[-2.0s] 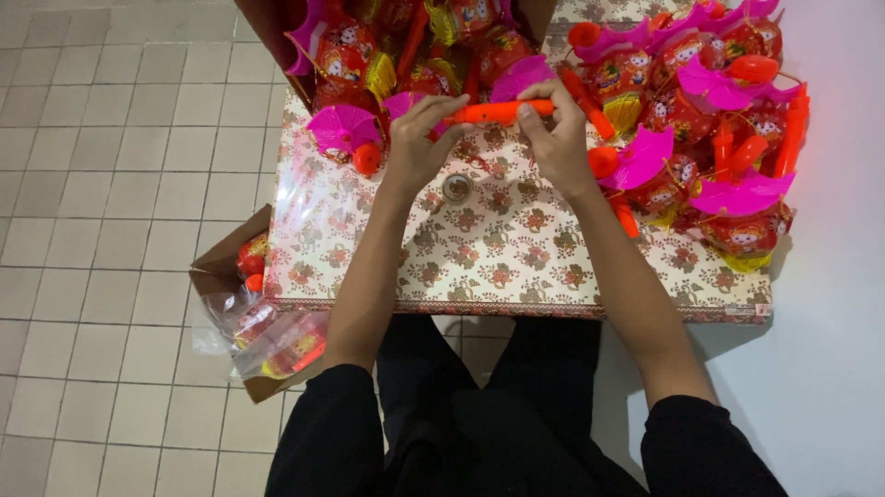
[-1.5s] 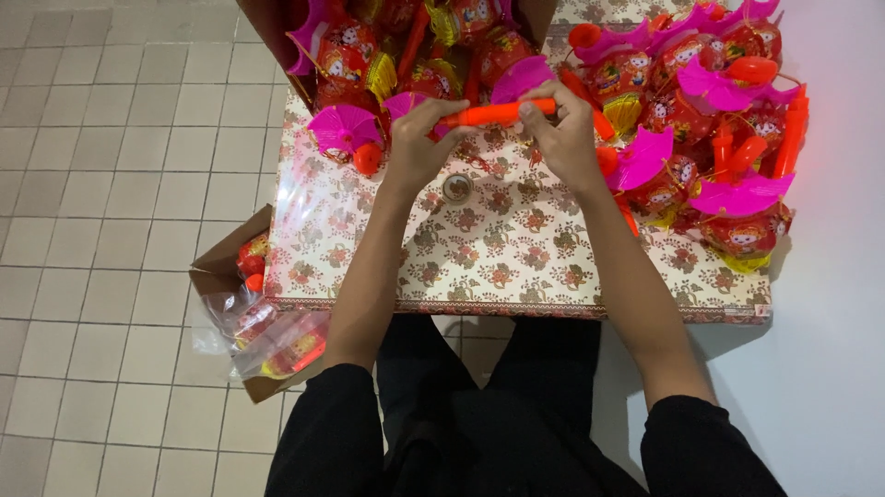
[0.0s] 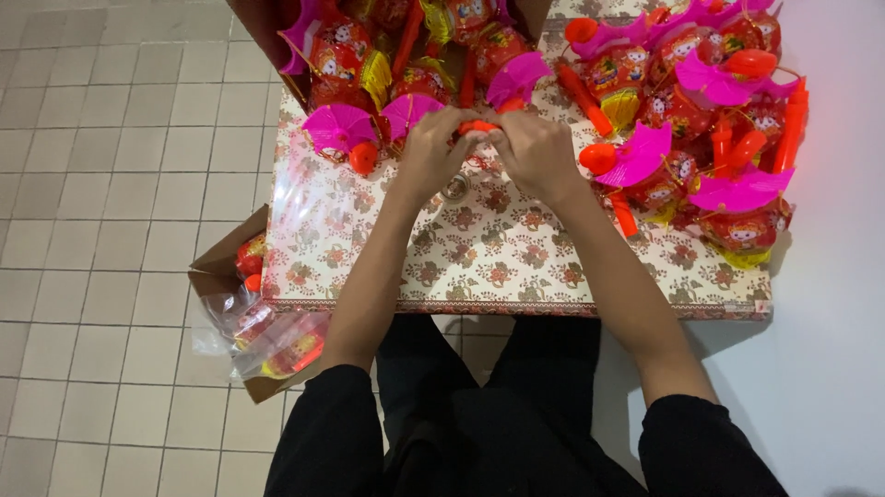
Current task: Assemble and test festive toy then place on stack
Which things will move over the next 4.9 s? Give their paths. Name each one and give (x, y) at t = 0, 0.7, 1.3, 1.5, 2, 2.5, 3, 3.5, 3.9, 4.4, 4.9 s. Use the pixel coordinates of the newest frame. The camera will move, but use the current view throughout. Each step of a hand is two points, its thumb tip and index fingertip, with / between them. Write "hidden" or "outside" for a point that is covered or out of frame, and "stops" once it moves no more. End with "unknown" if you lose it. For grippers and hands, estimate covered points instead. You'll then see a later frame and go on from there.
orange plastic lantern handle: (498, 131) (509, 140) (504, 148) (507, 115) (544, 89) (544, 84) (524, 90) (525, 94) (510, 107) (503, 122) (513, 157)
red toy lantern with pink canopy: (422, 91) (422, 91) (422, 91) (418, 96) (431, 103) (444, 91) (446, 96) (454, 97) (435, 96) (424, 109) (420, 118)
left hand: (487, 136)/(483, 121) (499, 143)/(499, 128) (482, 130)/(480, 121) (445, 97)/(450, 88) (416, 134)/(446, 71) (451, 114)/(417, 65) (433, 93)/(418, 66) (444, 95)/(418, 71) (438, 85)/(419, 79) (447, 100)/(414, 105) (490, 134)/(495, 114)
right hand: (487, 131)/(497, 132) (507, 134)/(498, 133) (490, 127)/(503, 161) (513, 102)/(500, 129) (555, 76)/(522, 95) (561, 75)/(528, 64) (535, 88)/(509, 88) (532, 87)/(520, 108) (515, 101)/(497, 91) (507, 115)/(491, 105) (506, 141)/(494, 156)

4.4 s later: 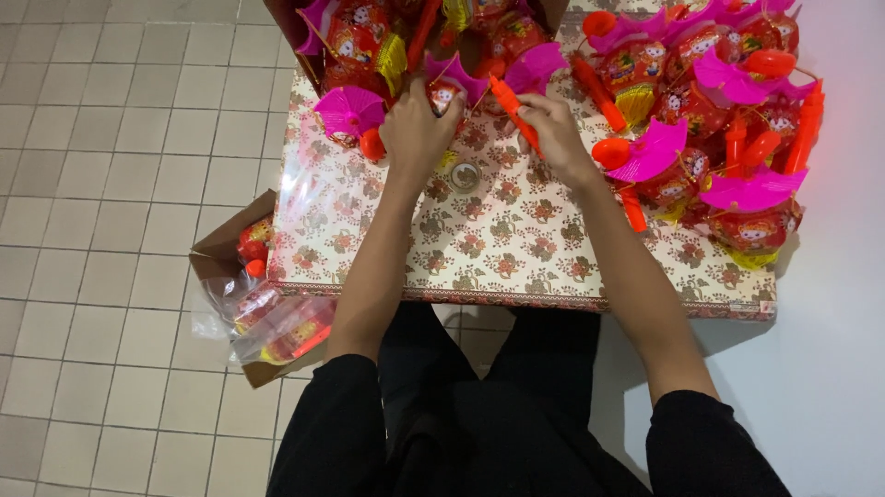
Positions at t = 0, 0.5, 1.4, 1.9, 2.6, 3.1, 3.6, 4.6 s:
orange plastic lantern handle: (517, 116) (526, 152) (528, 148) (527, 152) (526, 153) stops
left hand: (462, 91)/(428, 95) (505, 127)/(510, 108) (501, 136)/(496, 128) (500, 138)/(491, 140) (505, 142)/(487, 134) (503, 135)/(481, 139) (514, 149)/(495, 141) (502, 145)/(490, 134)
right hand: (522, 110)/(505, 99) (519, 135)/(507, 150) (509, 148)/(506, 131) (503, 150)/(495, 145) (514, 155)/(507, 137) (503, 153)/(502, 146) (513, 161)/(518, 152) (500, 147)/(519, 145)

